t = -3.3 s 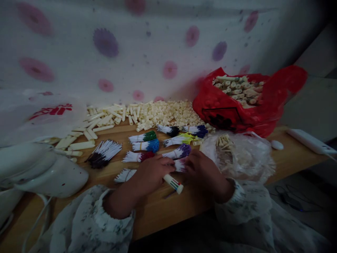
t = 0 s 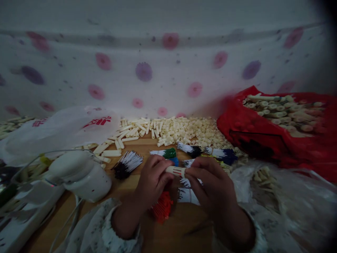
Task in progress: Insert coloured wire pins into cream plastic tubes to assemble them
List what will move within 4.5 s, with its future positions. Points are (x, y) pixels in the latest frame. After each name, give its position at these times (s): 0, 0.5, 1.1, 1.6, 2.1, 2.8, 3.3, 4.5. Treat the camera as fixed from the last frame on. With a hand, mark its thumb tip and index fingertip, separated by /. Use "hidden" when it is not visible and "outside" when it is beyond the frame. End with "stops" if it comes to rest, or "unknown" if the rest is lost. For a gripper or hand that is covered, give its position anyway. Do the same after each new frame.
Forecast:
cream slotted plastic tube: (176, 171) (176, 171) (181, 185) (192, 197) (176, 177) (164, 171) (164, 178) (175, 173)
left hand: (173, 175)/(175, 166) (174, 173)/(172, 164) (177, 182)/(187, 184) (181, 191)/(197, 186) (185, 185)/(181, 189) (181, 178)/(179, 188) (175, 172)/(174, 177) (172, 174)/(177, 168)
right hand: (191, 174)/(185, 176) (189, 172)/(184, 175) (206, 174)/(203, 175) (208, 177)/(207, 176) (188, 178)/(184, 183) (185, 172)/(182, 169) unknown

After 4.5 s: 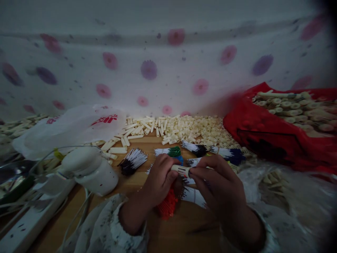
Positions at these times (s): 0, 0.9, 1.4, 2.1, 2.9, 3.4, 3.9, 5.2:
cream slotted plastic tube: (180, 171) (180, 166) (171, 170) (170, 169) (166, 165) (167, 172) (171, 172) (180, 166)
yellow-tipped wire pin: hidden hidden hidden (223, 151) (184, 165) (186, 182) (202, 183) hidden
left hand: (177, 171)/(181, 166) (178, 169)/(175, 163) (177, 165)/(173, 170) (177, 164)/(175, 169) (181, 169)/(181, 176) (185, 175)/(186, 181) (177, 168)/(177, 173) (177, 169)/(177, 159)
right hand: (195, 173)/(191, 174) (193, 170)/(187, 171) (216, 162)/(214, 163) (226, 153)/(224, 157) (188, 164)/(184, 162) (195, 171)/(195, 172) (210, 194)/(212, 198) (191, 170)/(187, 170)

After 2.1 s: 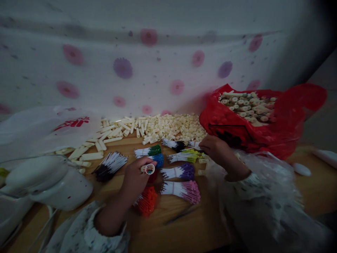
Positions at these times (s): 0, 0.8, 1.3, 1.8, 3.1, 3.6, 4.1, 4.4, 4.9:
cream slotted plastic tube: (148, 169) (143, 165) (144, 172) (149, 171) (156, 164) (149, 157) stops
yellow-tipped wire pin: (197, 145) (161, 162) (161, 177) (168, 175) hidden hidden hidden hidden hidden
left hand: (154, 162)/(153, 167) (158, 166)/(158, 173) (161, 172)/(163, 177) (154, 166)/(155, 171) (151, 167)/(154, 158) (145, 159)/(149, 156) stops
right hand: (199, 146)/(198, 150) (164, 161)/(160, 160) (168, 166)/(169, 167) (175, 182)/(175, 186) (165, 165)/(161, 166) (192, 141)/(190, 141) (181, 141)/(179, 143) (180, 142)/(181, 144) (181, 146)/(174, 143)

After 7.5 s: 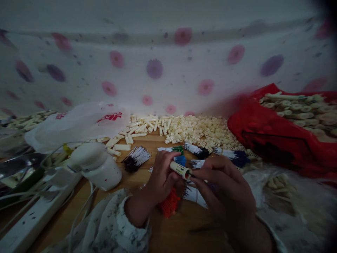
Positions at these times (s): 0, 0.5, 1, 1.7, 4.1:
cream slotted plastic tube: (180, 170) (182, 170) (173, 158) (174, 155) (176, 170)
left hand: (179, 178)/(182, 156) (179, 173)/(181, 159) (171, 160)/(173, 156) (171, 157)/(173, 156) (184, 169)/(184, 167)
right hand: (196, 176)/(194, 176) (196, 174)/(191, 173) (236, 146)/(232, 141) (239, 158)/(239, 159) (232, 209)/(224, 201)

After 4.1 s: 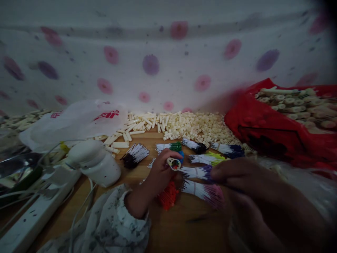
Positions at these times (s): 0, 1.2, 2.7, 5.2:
cream slotted plastic tube: (174, 164) (174, 166) (177, 162) (170, 157)
navy-tipped wire pin: (205, 179) (193, 181) (188, 165) hidden
left hand: (181, 163)/(181, 161) (176, 159)/(180, 156) (176, 164)/(180, 153) (178, 158)/(175, 163)
right hand: (225, 194)/(217, 187) (203, 193)/(195, 191) (193, 167)/(190, 167) (275, 182)/(267, 181)

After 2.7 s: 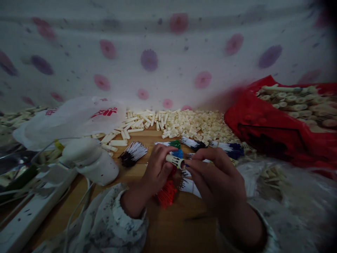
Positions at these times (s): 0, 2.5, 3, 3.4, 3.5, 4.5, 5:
cream slotted plastic tube: (175, 162) (168, 156) (168, 163) (167, 161) (169, 161) (157, 159) (166, 167)
left hand: (173, 164)/(178, 152) (177, 158)/(173, 163) (178, 161)/(175, 165) (182, 165)/(183, 168) (183, 166)/(184, 167) (180, 162)/(179, 159) (177, 162)/(178, 166)
right hand: (192, 167)/(188, 166) (274, 181)/(266, 180) unknown

